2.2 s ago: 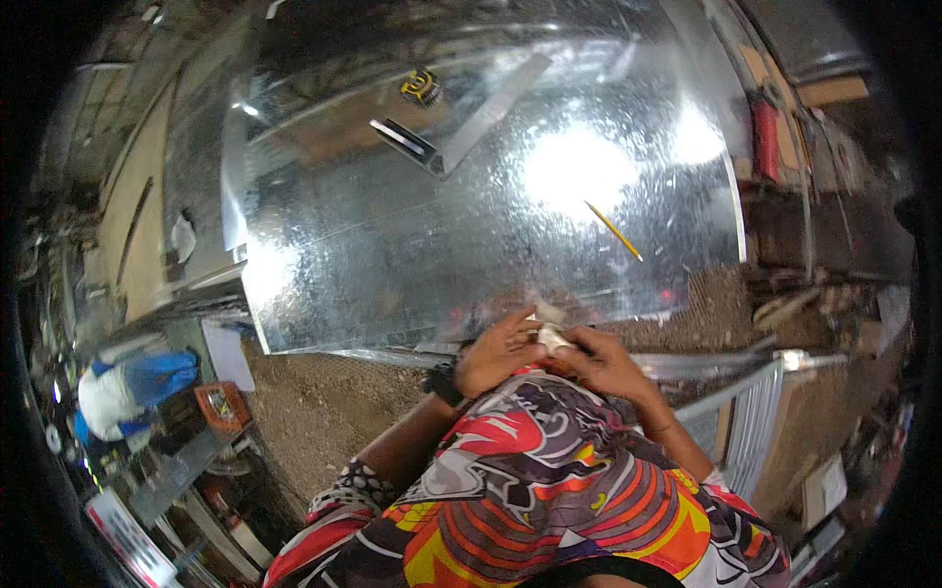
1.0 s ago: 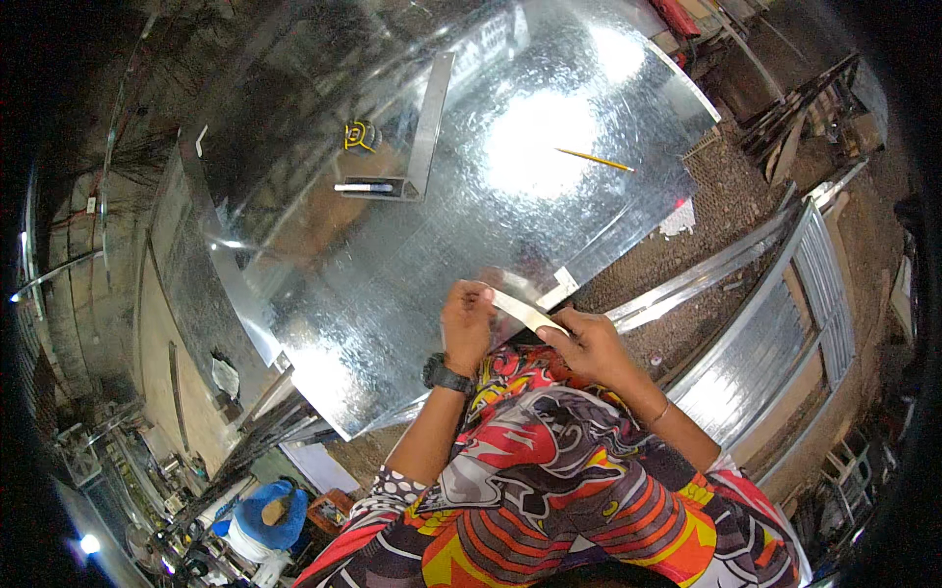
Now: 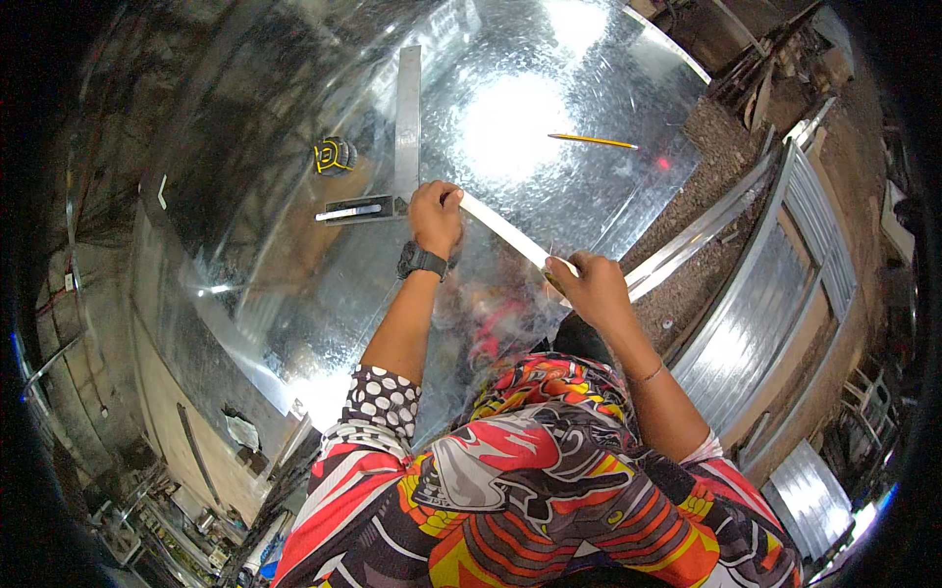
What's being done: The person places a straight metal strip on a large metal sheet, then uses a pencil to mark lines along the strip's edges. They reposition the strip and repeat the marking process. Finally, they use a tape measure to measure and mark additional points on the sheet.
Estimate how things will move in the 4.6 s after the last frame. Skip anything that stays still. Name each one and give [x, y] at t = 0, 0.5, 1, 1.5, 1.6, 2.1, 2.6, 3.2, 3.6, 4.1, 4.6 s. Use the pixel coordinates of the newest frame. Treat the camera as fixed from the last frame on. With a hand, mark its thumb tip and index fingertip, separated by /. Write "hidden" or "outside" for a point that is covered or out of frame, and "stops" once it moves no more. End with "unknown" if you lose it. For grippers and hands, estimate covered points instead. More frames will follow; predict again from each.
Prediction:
roll of masking tape: [562, 273] [564, 275] [565, 274] [561, 277] [558, 278] [555, 279] hidden hidden hidden [574, 256] [584, 272]
left hand: [459, 193]/[455, 192] [462, 197]/[459, 195] [462, 199]/[459, 197] [461, 199]/[458, 199] [461, 198]/[458, 198] [463, 198]/[457, 196] [444, 189]/[441, 179] [477, 224]/[461, 196] [469, 204]/[466, 187] [486, 232]/[469, 194] [486, 232]/[468, 192]
right hand: [552, 262]/[566, 270] [549, 270]/[565, 265] [551, 271]/[565, 263] [546, 289]/[546, 265] [546, 285]/[540, 259] [550, 284]/[543, 258] [544, 281]/[538, 256] [543, 282]/[531, 259] [542, 280]/[536, 259] [573, 263]/[572, 230] [582, 281]/[580, 247]

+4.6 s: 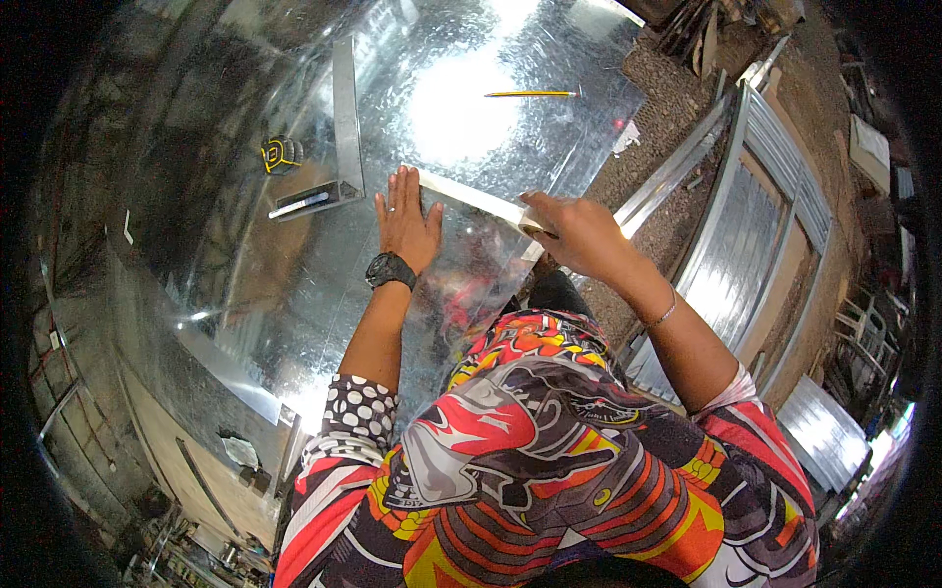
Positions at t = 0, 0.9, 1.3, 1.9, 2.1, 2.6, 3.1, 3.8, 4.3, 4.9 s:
roll of masking tape: [537, 225] [544, 244] [555, 252] hidden hidden hidden hidden hidden hidden [583, 282]
strip of masking tape: [467, 194] [467, 199] [472, 202] [467, 207] [467, 208] [467, 208] [469, 207] [467, 202] [465, 206] [476, 211]
left hand: [436, 206]/[412, 170] [423, 210]/[411, 168] stops
right hand: [536, 234]/[528, 201] [554, 252]/[532, 217] [555, 260]/[536, 231] [561, 269]/[528, 240] [558, 268]/[527, 239] [553, 270]/[530, 239] [559, 269]/[529, 241] [540, 266]/[547, 238] [547, 257]/[548, 251] [559, 263]/[556, 260]

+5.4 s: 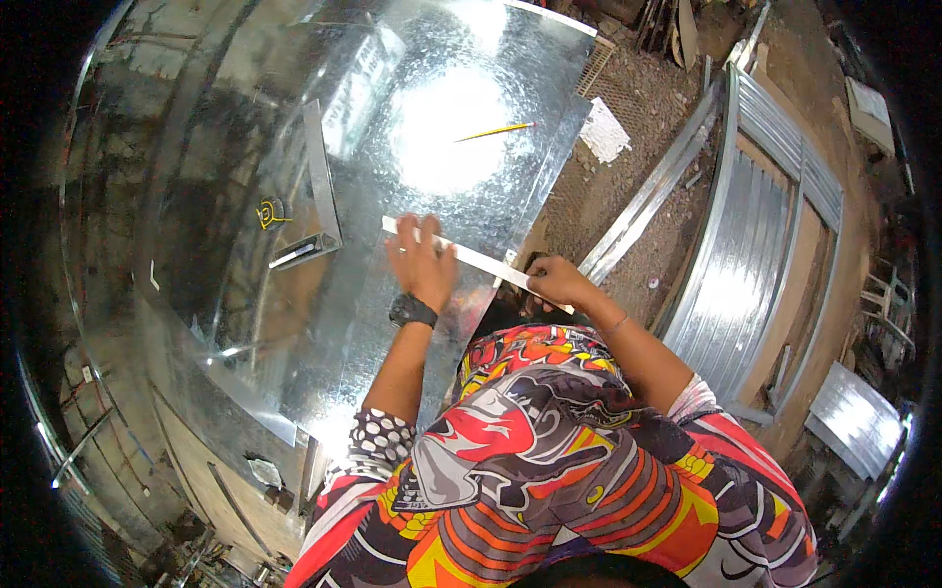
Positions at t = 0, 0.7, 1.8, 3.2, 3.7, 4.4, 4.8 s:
roll of masking tape: [556, 301] [556, 300] [555, 302] [534, 290] [529, 290] [520, 286] [514, 289]
left hand: [450, 248]/[429, 219] [491, 310]/[464, 257] [480, 255]/[431, 227] [497, 275]/[432, 226] [497, 274]/[431, 225] unknown
right hand: [532, 282]/[530, 282] [531, 287]/[526, 288] [518, 287]/[527, 292] [519, 293]/[504, 264] [501, 278]/[508, 277] [500, 272]/[500, 273] [498, 274]/[499, 283]

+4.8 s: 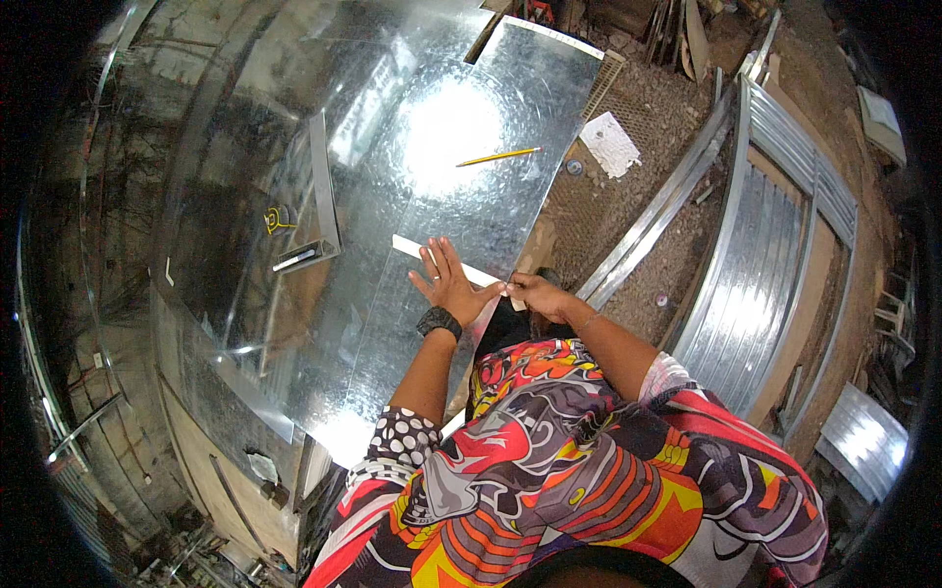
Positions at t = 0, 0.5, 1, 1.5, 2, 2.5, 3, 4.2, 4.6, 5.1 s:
roll of masking tape: [520, 301] [510, 307] [536, 327] [597, 304] [511, 345] [502, 352] [505, 347] [525, 317] [519, 319] [517, 320]
strip of masking tape: hidden hidden hidden hidden hidden hidden [476, 334] [456, 291] stops
left hand: [504, 289]/[440, 240] [501, 289]/[437, 242] [506, 293]/[465, 240] [545, 286]/[549, 245] [501, 341]/[502, 339] [483, 339]/[484, 334] [457, 328]/[457, 327] [404, 271]/[400, 273] stops
right hand: [504, 286]/[505, 294] [499, 290]/[499, 295] [521, 318]/[521, 321] [597, 296]/[592, 291] [519, 360]/[498, 329] [510, 367]/[484, 326] [502, 362]/[499, 325] [503, 317]/[523, 318] [500, 320]/[521, 321] [497, 323]/[521, 324]

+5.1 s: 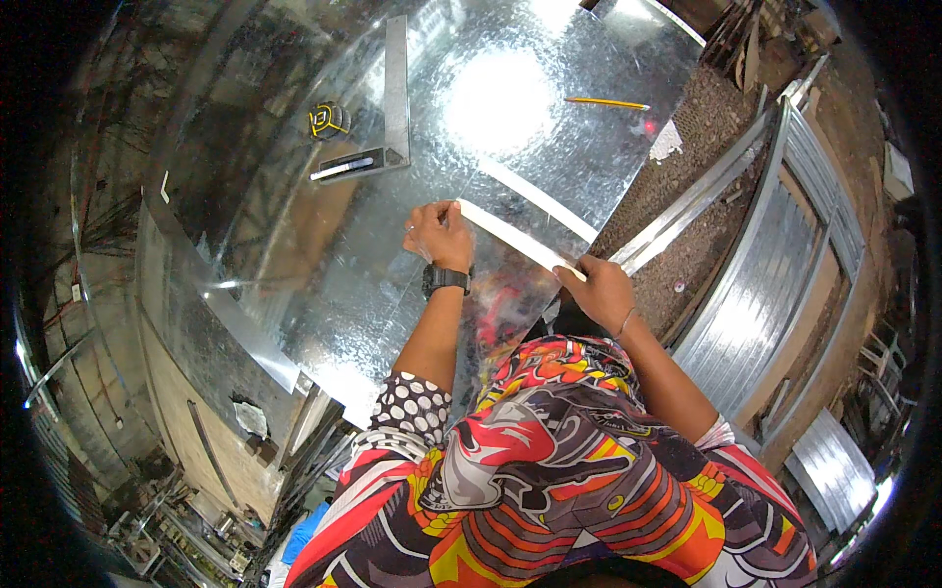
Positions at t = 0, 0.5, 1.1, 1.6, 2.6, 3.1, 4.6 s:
left hand: [457, 206]/[453, 208] [458, 205]/[450, 208] [469, 224]/[460, 198] [469, 232]/[458, 198] unknown

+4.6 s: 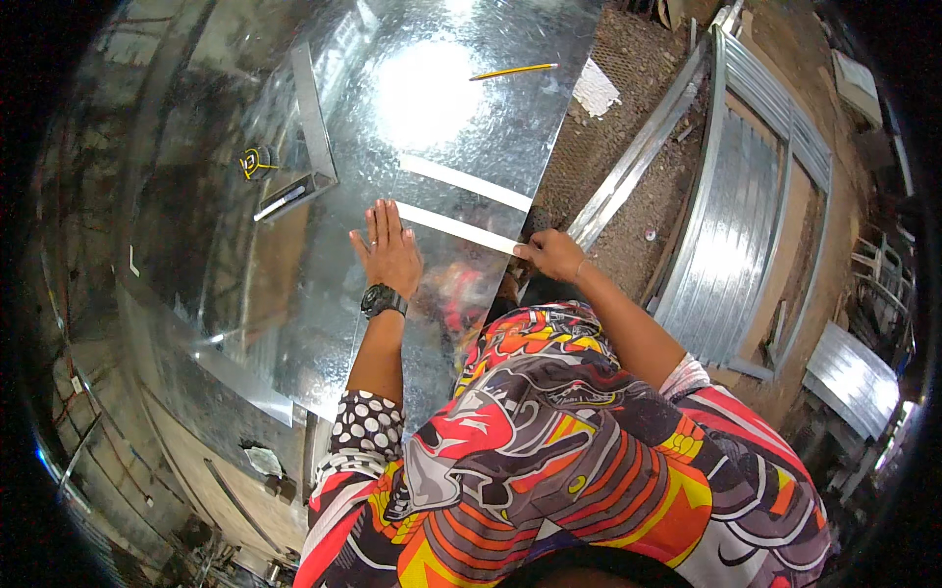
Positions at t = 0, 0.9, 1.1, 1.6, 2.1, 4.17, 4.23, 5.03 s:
roll of masking tape: hidden [531, 255] [530, 257] [525, 261] hidden hidden hidden outside
strip of masking tape: [453, 226] [454, 222] [453, 223] [446, 222] [446, 214] [431, 237] stops
yellow pencil: [512, 71] [512, 71] [512, 71] [512, 71] [512, 71] [512, 71] [512, 71] [491, 77]
right hand: [515, 249]/[534, 256] [515, 248]/[514, 243] [512, 248]/[507, 246] [503, 255]/[508, 259] [491, 296]/[496, 291] outside outside [512, 99]/[500, 86]

